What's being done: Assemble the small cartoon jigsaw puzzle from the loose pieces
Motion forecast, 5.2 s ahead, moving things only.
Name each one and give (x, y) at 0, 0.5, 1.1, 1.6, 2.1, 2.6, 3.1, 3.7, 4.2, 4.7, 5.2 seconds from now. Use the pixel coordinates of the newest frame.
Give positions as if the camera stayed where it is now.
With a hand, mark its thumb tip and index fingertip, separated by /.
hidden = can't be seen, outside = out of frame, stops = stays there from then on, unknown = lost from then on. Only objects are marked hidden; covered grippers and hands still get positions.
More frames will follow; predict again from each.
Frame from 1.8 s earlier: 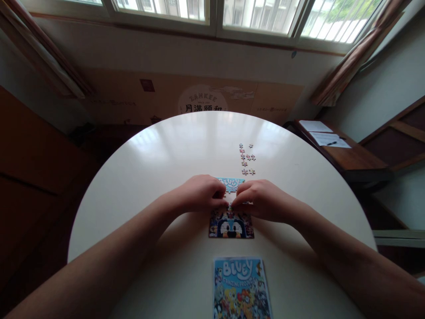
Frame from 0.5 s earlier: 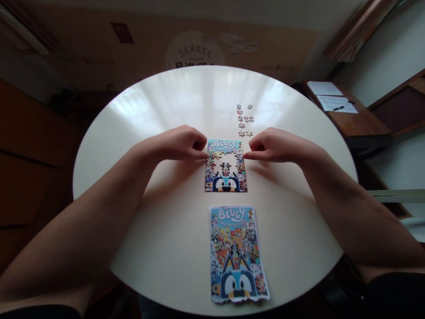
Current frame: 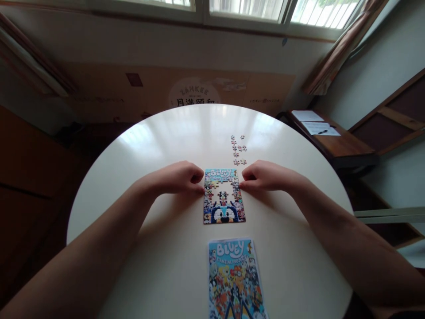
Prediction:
left hand: (201, 192)/(189, 186) (202, 193)/(188, 185) (182, 148)/(173, 156) (175, 147)/(171, 147) (177, 145)/(171, 143) (176, 146)/(172, 142) (176, 147)/(173, 142) (176, 147)/(173, 143) stops
right hand: (241, 186)/(256, 186) (240, 185)/(256, 186) (264, 143)/(278, 157) (271, 138)/(274, 151) (259, 142)/(257, 141) (243, 146)/(239, 147) (237, 156)/(235, 157) (236, 156)/(236, 158) (234, 153)/(233, 157) (231, 158)/(229, 157) (231, 158)/(230, 158)

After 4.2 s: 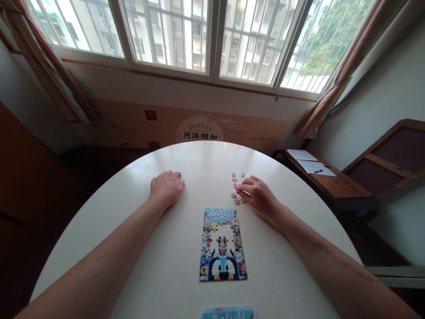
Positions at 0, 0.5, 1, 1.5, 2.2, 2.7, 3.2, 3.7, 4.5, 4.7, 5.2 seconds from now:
small jigsaw piece: (237, 191) (234, 193) (234, 194) (236, 197) (224, 226) (223, 233) stops
right hand: (238, 192)/(237, 196) (235, 196)/(233, 195) (235, 196)/(233, 196) (235, 197)/(238, 196) (224, 231)/(224, 227) (225, 235)/(224, 234) (226, 234)/(225, 235) (224, 234)/(222, 236) (265, 181)/(266, 168) stops

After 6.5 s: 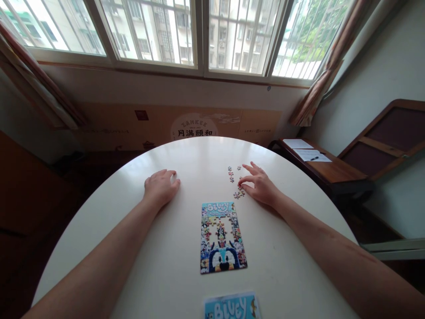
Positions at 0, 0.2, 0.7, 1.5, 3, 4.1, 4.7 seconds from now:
small jigsaw piece: (240, 183) (240, 185) (243, 190) (246, 194) (221, 219) (221, 221) hidden
left hand: (177, 179)/(174, 174) (177, 179)/(174, 175) (177, 180)/(175, 175) (179, 178)/(179, 175) (216, 222)/(207, 220) (223, 221)/(208, 218) (227, 235)/(212, 219)
right hand: (243, 186)/(239, 186) (242, 187)/(242, 188) (245, 191)/(245, 191) (246, 197)/(248, 199) (226, 220)/(231, 216) (238, 183)/(244, 186) (239, 182)/(245, 186)

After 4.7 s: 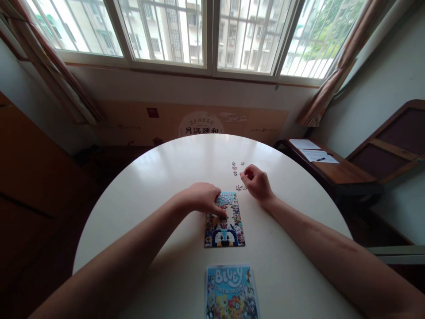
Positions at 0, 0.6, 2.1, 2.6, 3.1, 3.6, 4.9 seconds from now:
small jigsaw piece: (244, 187) (244, 187) (244, 187) (244, 187) (244, 187) (250, 187) (254, 194)
left hand: (228, 218)/(215, 205) (230, 232)/(218, 206) (242, 228)/(233, 198) (211, 182)/(210, 172) (207, 177)/(206, 169) (208, 179)/(208, 171) (216, 188)/(218, 178)
right hand: (242, 174)/(246, 178) (242, 174)/(247, 178) (258, 164)/(263, 168) (261, 165)/(261, 161) (247, 184)/(240, 180) (254, 187)/(245, 189) (255, 197)/(256, 194)

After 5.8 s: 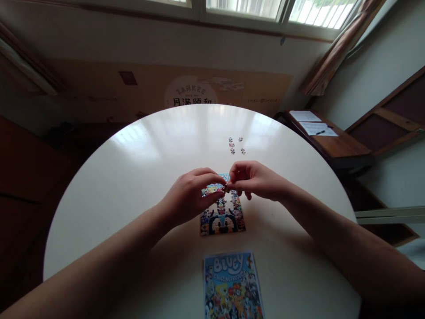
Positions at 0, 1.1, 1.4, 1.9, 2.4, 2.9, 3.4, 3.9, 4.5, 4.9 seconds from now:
left hand: (223, 193)/(227, 188) (218, 190)/(220, 186) (218, 192)/(222, 190) (216, 194)/(222, 193) (217, 195)/(222, 193) (219, 201)/(226, 192) (219, 203)/(227, 191) (222, 199)/(228, 189) (218, 181)/(220, 171) (199, 167)/(207, 161)
right hand: (229, 189)/(233, 184) (232, 189)/(227, 192) (230, 193)/(225, 196) (230, 194)/(224, 197) (240, 173)/(231, 176) (258, 148)/(254, 141) (249, 152)/(247, 140) (248, 150)/(252, 137) (248, 150)/(251, 143) (246, 151)/(249, 141)

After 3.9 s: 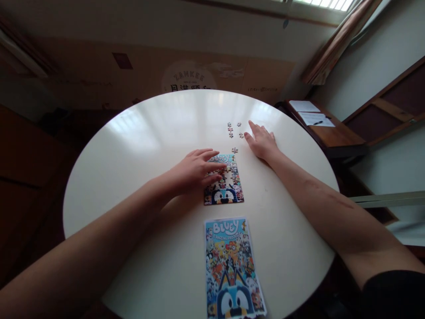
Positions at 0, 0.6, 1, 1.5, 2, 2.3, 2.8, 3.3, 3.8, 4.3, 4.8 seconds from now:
left hand: (219, 176)/(225, 168) (216, 159)/(218, 151) (198, 145)/(205, 140) (186, 150)/(196, 151) (187, 150)/(195, 153) (189, 151)/(197, 154) (189, 151)/(194, 152) (189, 145)/(185, 145) (181, 147)/(179, 142) (176, 146)/(171, 140) (177, 147)/(172, 139)
right hand: (245, 133)/(249, 122) (244, 134)/(248, 128) (243, 135)/(246, 127) (245, 133)/(242, 129) (253, 125)/(256, 142) (253, 131)/(256, 145) (257, 124)/(258, 140) (257, 123)/(257, 140) (257, 124)/(257, 139) (247, 137)/(240, 130) (246, 139)/(240, 135)

